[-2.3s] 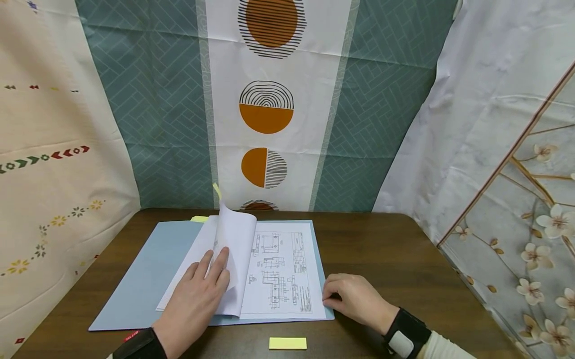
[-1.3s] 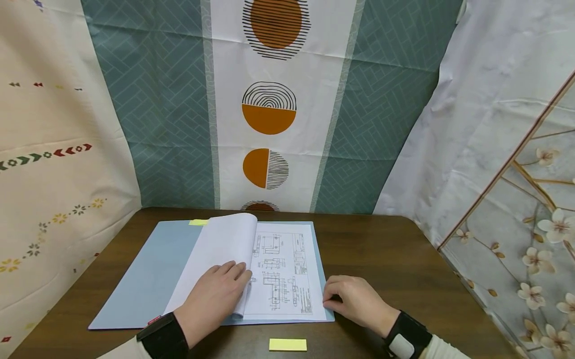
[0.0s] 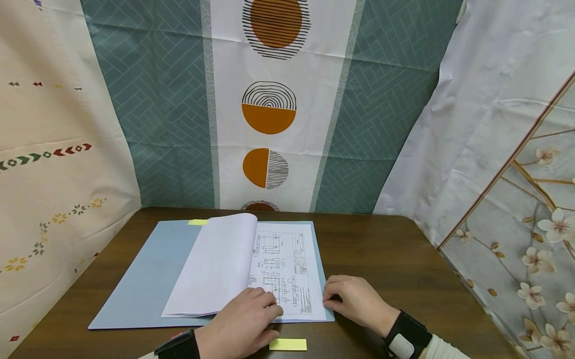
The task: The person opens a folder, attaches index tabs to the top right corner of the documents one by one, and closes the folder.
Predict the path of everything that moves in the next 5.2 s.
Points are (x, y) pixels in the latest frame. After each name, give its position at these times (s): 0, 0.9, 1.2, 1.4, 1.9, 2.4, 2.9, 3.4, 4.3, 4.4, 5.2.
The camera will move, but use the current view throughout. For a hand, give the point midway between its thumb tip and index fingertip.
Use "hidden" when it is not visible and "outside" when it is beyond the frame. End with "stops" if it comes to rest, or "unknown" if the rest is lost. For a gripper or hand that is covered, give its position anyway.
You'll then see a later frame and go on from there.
yellow index tab pad: (288, 345) (288, 344) (288, 344) (289, 345) (289, 335) (289, 338) (291, 304) (288, 278) stops
left hand: (277, 331) (277, 345) (276, 348) (276, 348) (278, 340) (276, 344) (280, 306) (278, 280) stops
right hand: (321, 307) (321, 307) (322, 307) (321, 307) (322, 308) (322, 307) (321, 307) (318, 301) (293, 279) stops

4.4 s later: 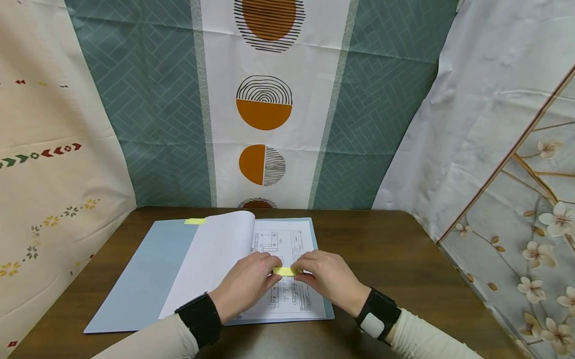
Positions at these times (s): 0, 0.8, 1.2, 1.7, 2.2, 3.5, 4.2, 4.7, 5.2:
yellow index tab pad: (285, 271) (286, 276) (286, 276) (286, 277) (287, 279) (286, 282) (289, 275) (288, 278) (289, 286)
left hand: (278, 278) (276, 281) (277, 281) (277, 280) (277, 284) (279, 287) (283, 281) (282, 282) (282, 290)
right hand: (292, 278) (293, 277) (293, 275) (292, 274) (291, 275) (287, 271) (291, 265) (289, 265) (286, 268)

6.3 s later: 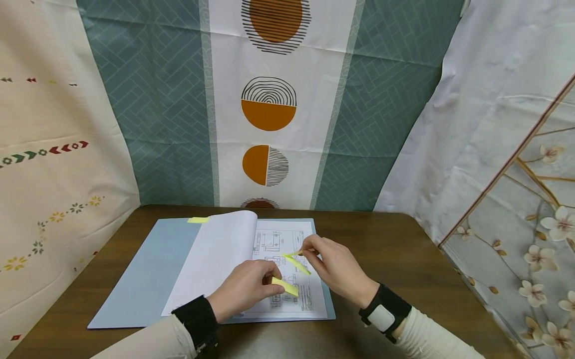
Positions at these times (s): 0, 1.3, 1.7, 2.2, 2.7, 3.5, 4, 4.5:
yellow index tab pad: (285, 286) (282, 335) stops
single yellow index tab: (296, 263) (306, 267) (307, 268) (303, 271) (298, 282) (300, 275) (299, 272) (303, 264)
left hand: (280, 291) (275, 339) (272, 333) (281, 273) (292, 281) (293, 276) (293, 274) (283, 278)
right hand: (300, 256) (308, 262) (308, 263) (305, 267) (301, 273) (294, 282) (294, 280) (304, 270)

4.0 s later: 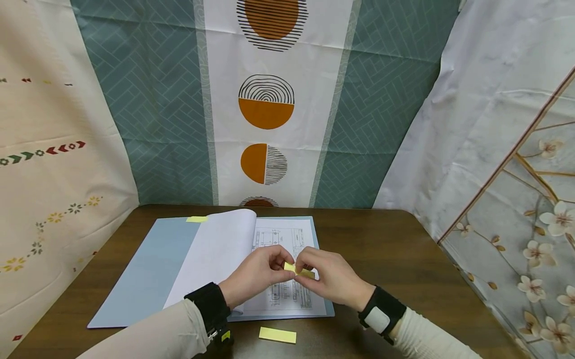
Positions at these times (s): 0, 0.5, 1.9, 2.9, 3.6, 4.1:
single yellow index tab: (298, 270) (302, 262) (308, 226) stops
left hand: (292, 272) (282, 276) (266, 281) (267, 282) (267, 283) (280, 254)
right hand: (293, 278) (303, 267) (309, 228) stops

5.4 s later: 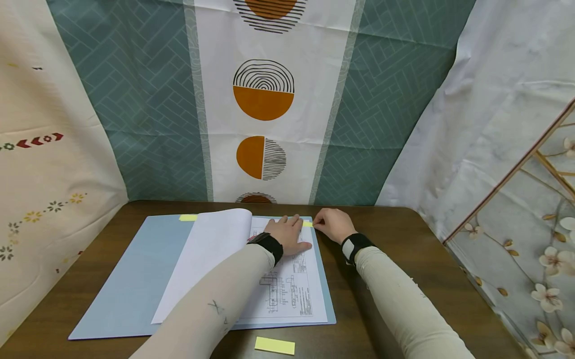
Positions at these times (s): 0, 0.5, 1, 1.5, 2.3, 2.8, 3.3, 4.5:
single yellow index tab: (309, 224) (309, 225) (309, 223) (315, 234) stops
left hand: (303, 234) (300, 234) (273, 229) (223, 246) (127, 271) (106, 289) (103, 284) unknown
right hand: (312, 226) (312, 227) (314, 226) (321, 257) (326, 303) (327, 315) stops

